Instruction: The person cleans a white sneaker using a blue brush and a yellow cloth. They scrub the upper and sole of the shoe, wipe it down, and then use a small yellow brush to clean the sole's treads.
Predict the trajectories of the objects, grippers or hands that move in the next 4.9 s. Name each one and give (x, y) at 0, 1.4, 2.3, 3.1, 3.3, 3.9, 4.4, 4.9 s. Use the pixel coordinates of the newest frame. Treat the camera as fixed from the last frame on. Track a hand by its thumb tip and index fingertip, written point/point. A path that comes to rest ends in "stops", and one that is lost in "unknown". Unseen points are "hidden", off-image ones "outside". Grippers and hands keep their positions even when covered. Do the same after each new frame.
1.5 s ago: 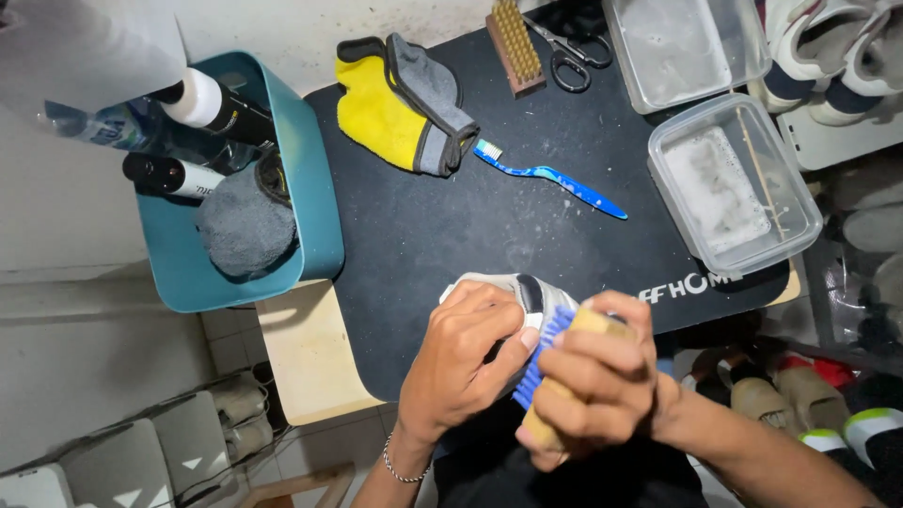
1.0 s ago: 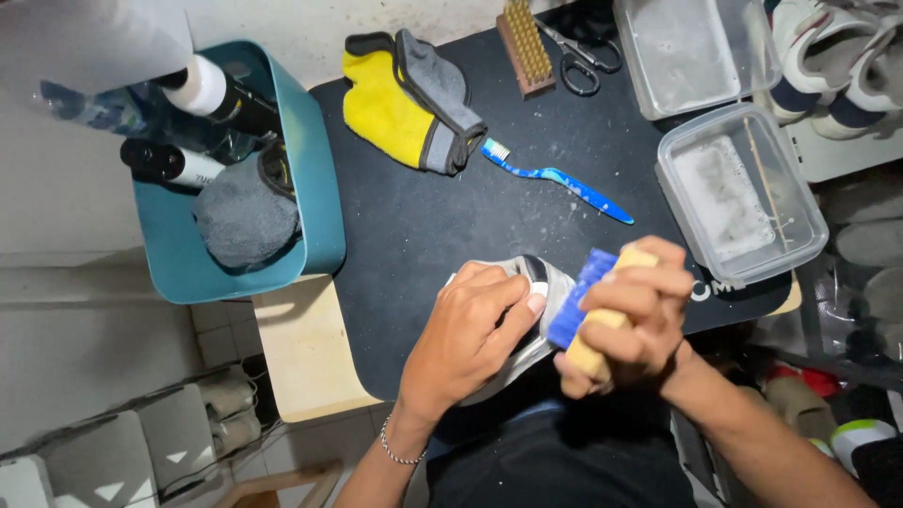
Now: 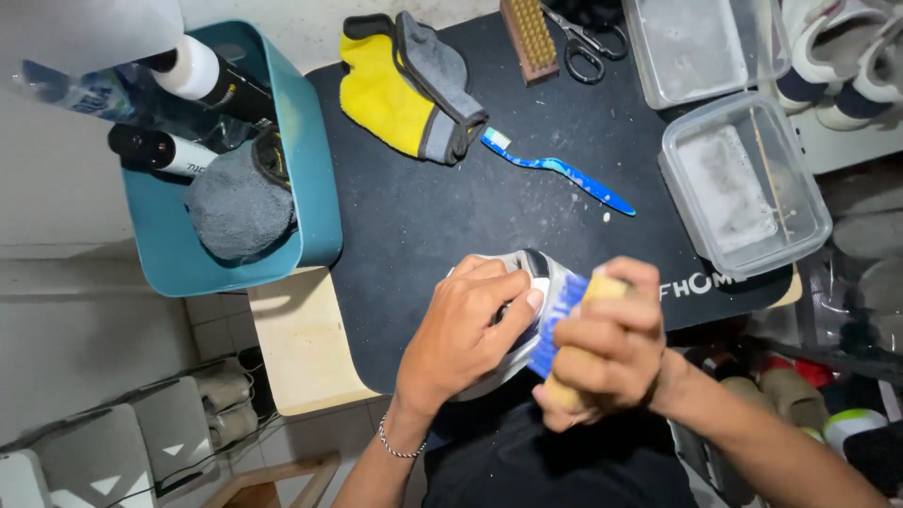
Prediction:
white sneaker: (511, 310) (514, 329) (450, 329) (492, 351) (501, 343) (492, 326) (507, 301) (510, 302)
wooden brush with blue bristles: (576, 336) (579, 382) (556, 368) (571, 281) (588, 301) (623, 299) (601, 370) (591, 378)
left hand: (537, 295)/(501, 322) (554, 365)/(511, 357) (532, 371)/(492, 369) (520, 404)/(493, 398) (540, 404)/(497, 396) (560, 391)/(512, 370) (568, 375)/(530, 356) (570, 369)/(530, 355)
right hand: (541, 389)/(557, 358) (564, 425)/(577, 392) (540, 430)/(558, 395) (566, 298)/(576, 285) (609, 325)/(605, 300) (568, 387)/(605, 360) (569, 440)/(578, 421) (563, 424)/(588, 411)

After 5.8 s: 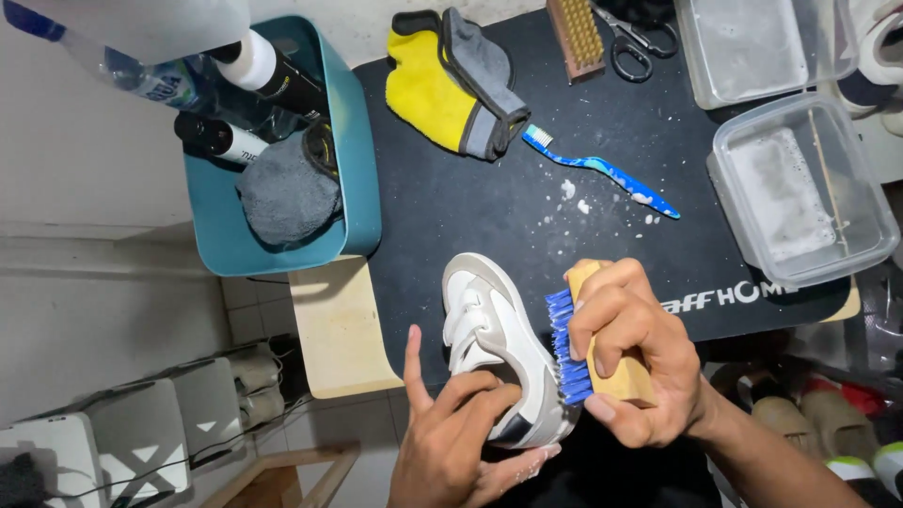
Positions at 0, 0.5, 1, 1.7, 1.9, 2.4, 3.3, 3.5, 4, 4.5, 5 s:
white sneaker: (501, 346) (503, 285) (504, 282) (504, 272) (506, 273) (510, 280) (510, 260) (508, 268) (528, 267) (497, 294) (495, 301)
wooden brush with blue bristles: (593, 343) (568, 349) (535, 298) (534, 378) (551, 315) (539, 288) (530, 353) (543, 336) (551, 249) (627, 215) (635, 180)
left hand: (558, 439)/(510, 415) (529, 390)/(513, 374) (528, 379)/(510, 373) (532, 378)/(521, 366) (531, 373)/(524, 360) (525, 383)/(520, 370) (512, 378)/(498, 367) (521, 373)/(503, 363) (548, 372)/(518, 362) (526, 393)/(498, 357) (521, 406)/(486, 373)
right hand: (593, 398)/(607, 371) (542, 412)/(567, 398) (550, 363)/(565, 347) (536, 404)/(567, 396) (541, 378)/(571, 371) (552, 345)/(576, 334) (520, 391)/(546, 387) (533, 370)/(563, 362) (579, 267)/(622, 253) (764, 168)/(705, 194) (729, 170)/(658, 191)

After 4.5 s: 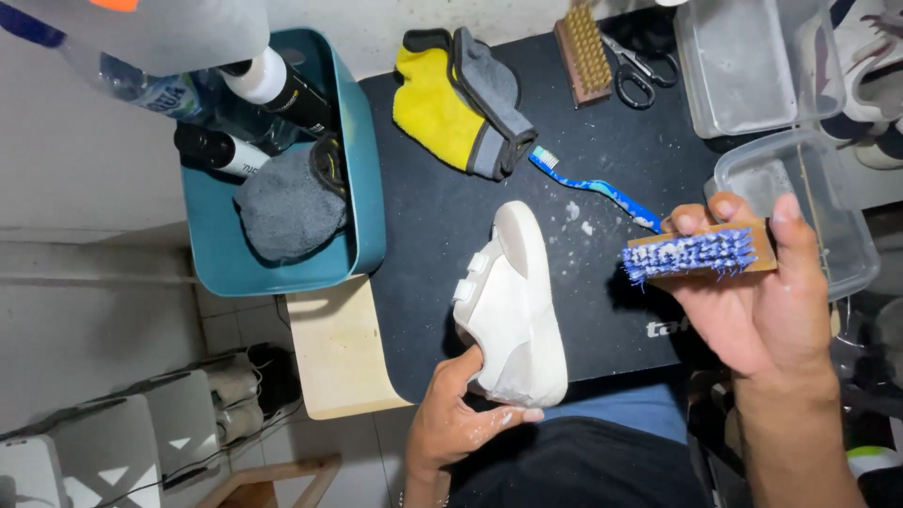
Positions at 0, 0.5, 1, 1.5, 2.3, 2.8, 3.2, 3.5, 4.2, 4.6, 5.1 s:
white sneaker: (511, 308) (512, 316) (471, 323) (436, 320) (450, 336) (455, 342) (455, 300) (467, 320) (575, 191) (533, 221) (558, 228)
wooden brush with blue bristles: (697, 254) (684, 246) (661, 109) (629, 117) (681, 101) stops
yellow and gray cloth: (461, 104) (461, 104) (461, 104) (461, 104) (461, 104) (449, 100) (503, 165) (480, 252) (602, 344) (626, 359) (699, 190)
left hand: (542, 408)/(512, 371) (541, 422)/(503, 388) (489, 432)/(436, 355) (381, 412)/(414, 309) (393, 449)/(436, 351) (409, 447)/(453, 367) (458, 380)/(416, 411) (461, 331)/(474, 329) (537, 254)/(548, 310) (455, 274)/(478, 217) (496, 336)/(567, 294)
right hand: (787, 196)/(726, 218) (753, 197)/(682, 213) (665, 114)/(665, 93) (657, 107)/(648, 106) (578, 98)/(574, 75) (483, 116)/(501, 94) (533, 215)/(546, 197) (534, 319)/(500, 238) (679, 489)/(638, 417) (688, 376)/(662, 371) (735, 214)/(746, 167)

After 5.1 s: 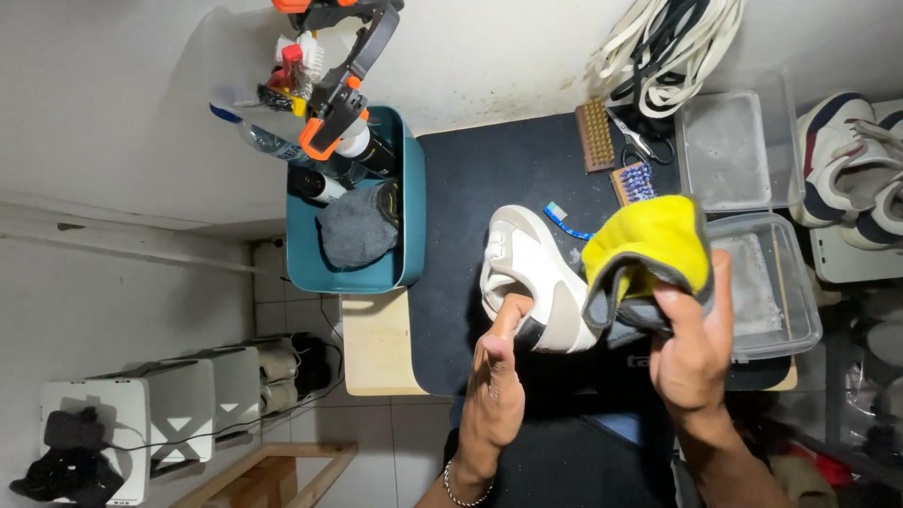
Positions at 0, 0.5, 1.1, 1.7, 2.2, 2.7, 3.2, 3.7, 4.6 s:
white sneaker: (536, 279) (517, 236) (544, 275) (493, 287) (513, 321) (537, 277) (500, 265) (488, 269) (516, 257)
yellow and gray cloth: (646, 262) (544, 286) (571, 348) (615, 297) (583, 226) (614, 253) (593, 294) (649, 298) (587, 273)
left hand: (485, 340)/(545, 323) (488, 320)/(525, 268) (548, 325)/(553, 281) (402, 289)/(482, 263) (442, 311)/(523, 296) (484, 300)/(500, 281) (472, 316)/(474, 305) (434, 287)/(470, 260) (469, 291)/(483, 271)
right hand: (665, 283)/(681, 251) (572, 335)/(580, 327) (596, 391)/(605, 394) (660, 295)/(648, 259) (611, 265)/(599, 230) (610, 292)/(610, 249) (594, 343)/(590, 306) (684, 318)/(671, 273) (579, 310)/(577, 284)

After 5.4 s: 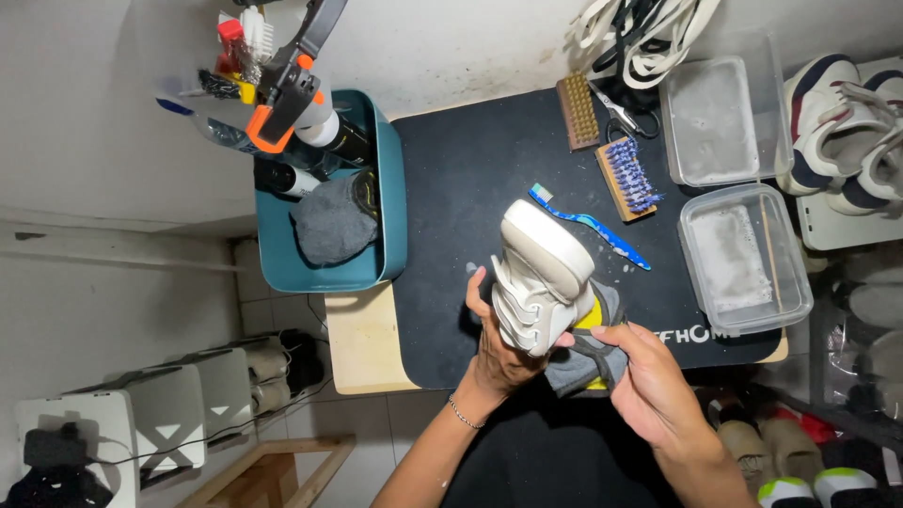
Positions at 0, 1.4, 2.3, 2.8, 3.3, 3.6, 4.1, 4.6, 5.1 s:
white sneaker: (542, 277) (515, 275) (502, 305) (554, 327) (536, 324) (508, 310) (495, 305) stops
yellow and gray cloth: (587, 339) (631, 289) (612, 298) (558, 252) (624, 256) (705, 255) (650, 326) (683, 304) (598, 324)
left hand: (551, 333)/(536, 319) (448, 269)/(505, 272) (446, 386)/(448, 373) (546, 393)/(521, 395) (461, 346)/(471, 370) (457, 353)/(481, 360) (590, 371)/(561, 322) (630, 328)/(632, 292) (648, 262)/(660, 261)
right hand: (593, 328)/(583, 325) (647, 297)/(644, 259) (627, 303)/(615, 273) (600, 303)/(573, 285) (656, 285)/(632, 247) (735, 276)/(714, 227) (721, 324)/(682, 264) (719, 325)/(728, 284) (573, 366)/(584, 344)

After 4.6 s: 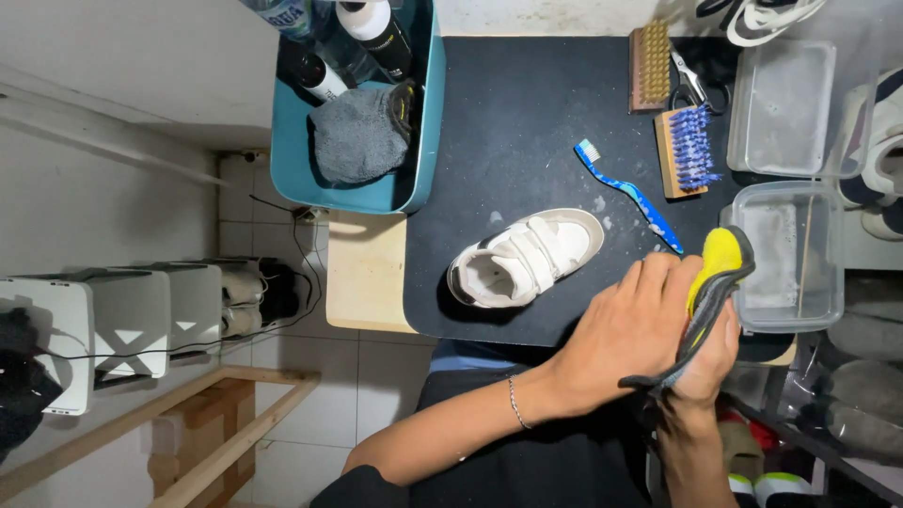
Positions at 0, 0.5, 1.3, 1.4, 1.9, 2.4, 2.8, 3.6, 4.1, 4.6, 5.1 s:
white sneaker: (526, 258) (526, 258) (537, 256) (532, 261) (543, 273) (532, 268) (540, 255) (535, 249) (544, 249) (557, 238) (558, 229)
yellow and gray cloth: (713, 294) (619, 299) (603, 92) (570, 55) (557, 68) stops
left hand: (686, 303)/(695, 266) (692, 244)/(704, 245) (517, 309)/(492, 268) (516, 309)/(498, 274) (462, 260)/(479, 274) (457, 286)/(454, 250) (487, 202)/(513, 170) (534, 129)/(563, 172) (557, 129)/(583, 170) (557, 129)/(580, 179) (554, 126)/(579, 181)
right hand: (756, 319)/(770, 280) (608, 333)/(616, 315) (671, 117)/(681, 69) (669, 94)/(669, 45) (627, 222)/(600, 199) (609, 263)/(605, 241) (587, 324)/(587, 297) (584, 304)/(576, 296) (634, 245)/(629, 237) (347, 33)/outside outside

